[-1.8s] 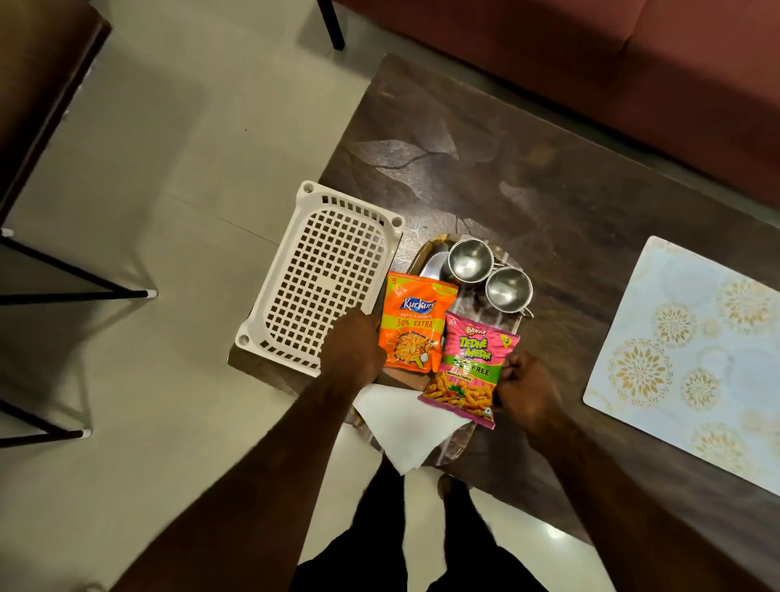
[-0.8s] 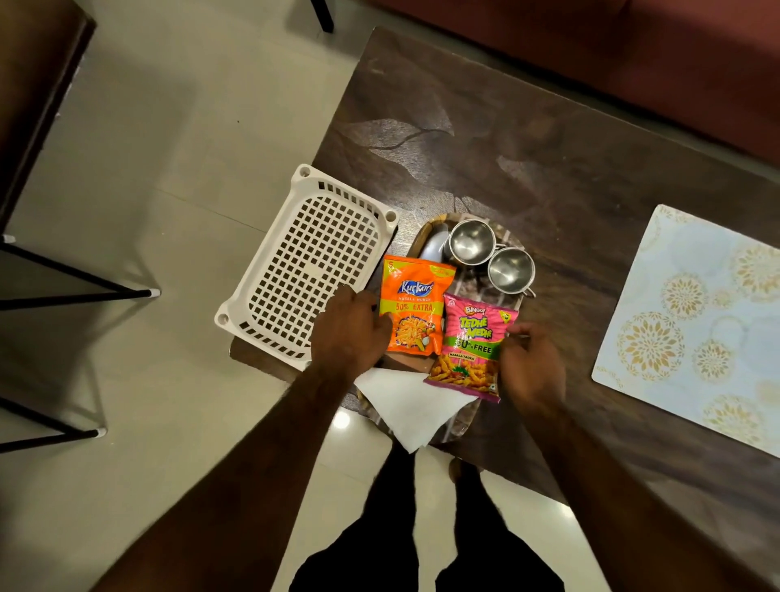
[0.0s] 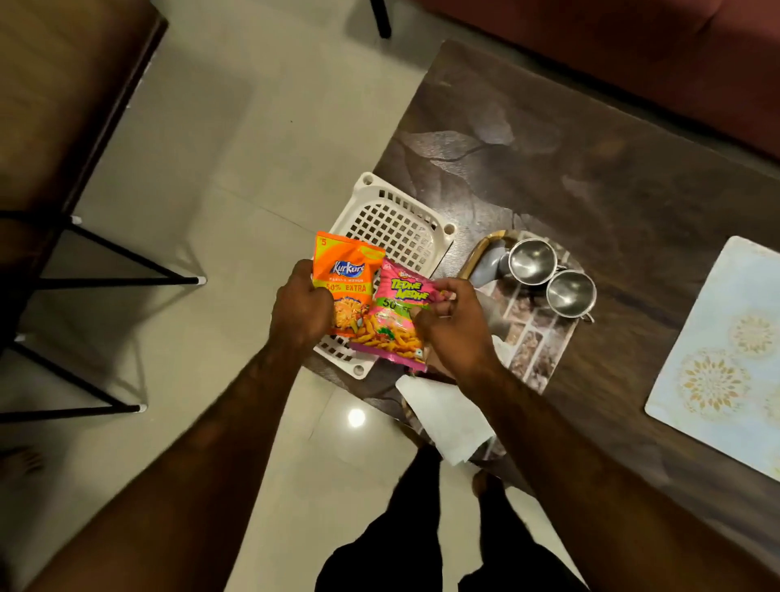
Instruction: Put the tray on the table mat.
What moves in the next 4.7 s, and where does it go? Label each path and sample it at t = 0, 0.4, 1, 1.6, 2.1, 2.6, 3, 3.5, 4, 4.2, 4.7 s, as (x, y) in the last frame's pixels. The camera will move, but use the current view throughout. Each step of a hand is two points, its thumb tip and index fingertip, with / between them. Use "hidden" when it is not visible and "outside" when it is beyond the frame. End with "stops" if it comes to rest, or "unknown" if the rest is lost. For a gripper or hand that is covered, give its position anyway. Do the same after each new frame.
orange Kurkure snack packet: (345, 284) (328, 285) stops
pink Tedhe Medhe snack packet: (397, 315) (400, 302) (383, 300) stops
steel cup: (531, 261) (531, 261) (535, 263) (509, 258) (514, 259) (526, 258) stops
left hand: (322, 294)/(325, 275) (403, 292)/(402, 259) (538, 296)/(547, 236) (519, 288)/(517, 225) (498, 287)/(533, 236) (504, 288)/(538, 226) (422, 403)/(426, 401) (430, 427)/(418, 414) (440, 412)/(427, 404) (436, 414)/(424, 407) (371, 354)/(366, 354)
right hand: (416, 318)/(429, 289) (497, 316)/(499, 295) (557, 320)/(583, 278) (538, 313)/(583, 277) (541, 302)/(584, 284) (539, 300)/(586, 277) (506, 401)/(497, 381) (472, 425)/(472, 408) (483, 406)/(468, 387) (481, 406)/(471, 384) (441, 368)/(440, 338)

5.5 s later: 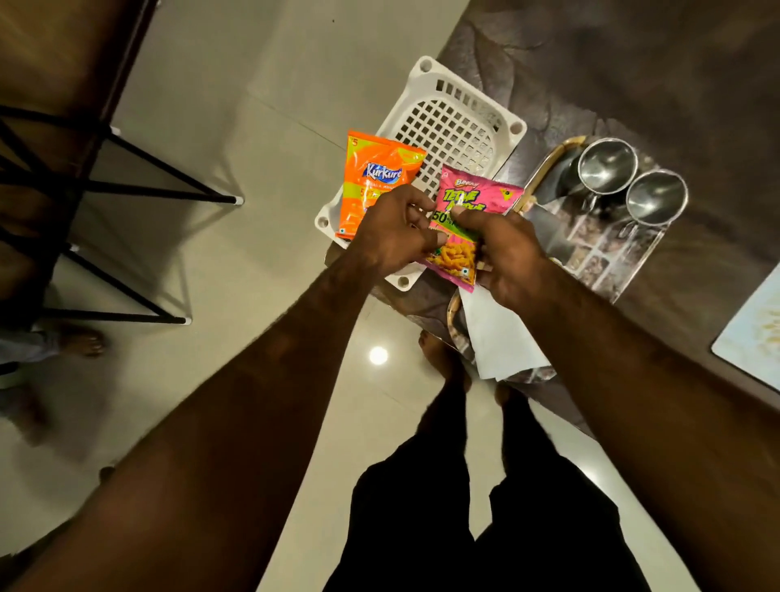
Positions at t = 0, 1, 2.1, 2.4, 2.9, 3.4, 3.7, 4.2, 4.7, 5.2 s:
orange Kurkure snack packet: (375, 186) (375, 186) (382, 193) (408, 201) (559, 232) (603, 284) (585, 283) (579, 287) (587, 274) (587, 275)
pink Tedhe Medhe snack packet: (464, 225) (539, 240) (543, 229) (543, 229) (543, 229) (543, 229) (551, 227) (540, 240) (537, 234) (523, 246)
left hand: (441, 241)/(425, 214) (526, 242)/(513, 223) (375, 215)/(363, 196) (394, 230)/(393, 198) (539, 265)/(541, 226) (571, 296)/(562, 257) (549, 280)/(560, 232) (538, 281)/(551, 231) (537, 275)/(544, 221) (485, 325)/(453, 314)
right hand: (451, 215)/(452, 214) (539, 237)/(542, 232) (395, 205)/(416, 194) (440, 163)/(434, 168) (611, 197)/(592, 209) (606, 288)/(610, 276) (600, 283)/(621, 270) (607, 285)/(633, 266) (631, 259)/(644, 244) (701, 196)/(683, 167)

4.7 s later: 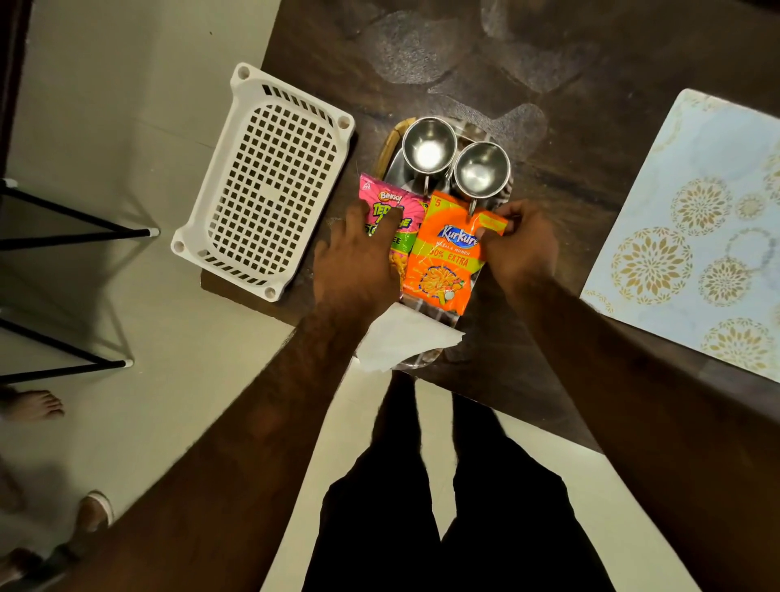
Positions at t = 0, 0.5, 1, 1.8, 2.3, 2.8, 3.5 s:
oval printed serving tray: (423, 243) (423, 243) (413, 246) (417, 254) (551, 237) (736, 272) (764, 265)
orange Kurkure snack packet: (450, 253) (450, 253) (450, 253) (453, 272) (572, 282) (741, 316) (767, 302)
pink Tedhe Medhe snack packet: (388, 222) (381, 236) (381, 236) (387, 234) (574, 184) outside outside
steel cup: (429, 145) (429, 145) (429, 145) (456, 156) (710, 187) outside outside
steel cup: (481, 171) (481, 171) (481, 171) (505, 196) (704, 268) outside outside
white folded paper napkin: (401, 336) (401, 336) (401, 336) (375, 332) (437, 253) (606, 249) (645, 234)
left hand: (388, 264)/(386, 209) (347, 322)/(322, 316) (360, 320)/(332, 344) (353, 323)/(329, 325) (451, 231)/(430, 217) (674, 226)/(649, 210) (719, 215)/(683, 188)
right hand: (486, 231)/(497, 213) (517, 161)/(503, 135) (434, 105)/(441, 130) (481, 110)/(480, 145) (777, 169)/(724, 201) outside outside

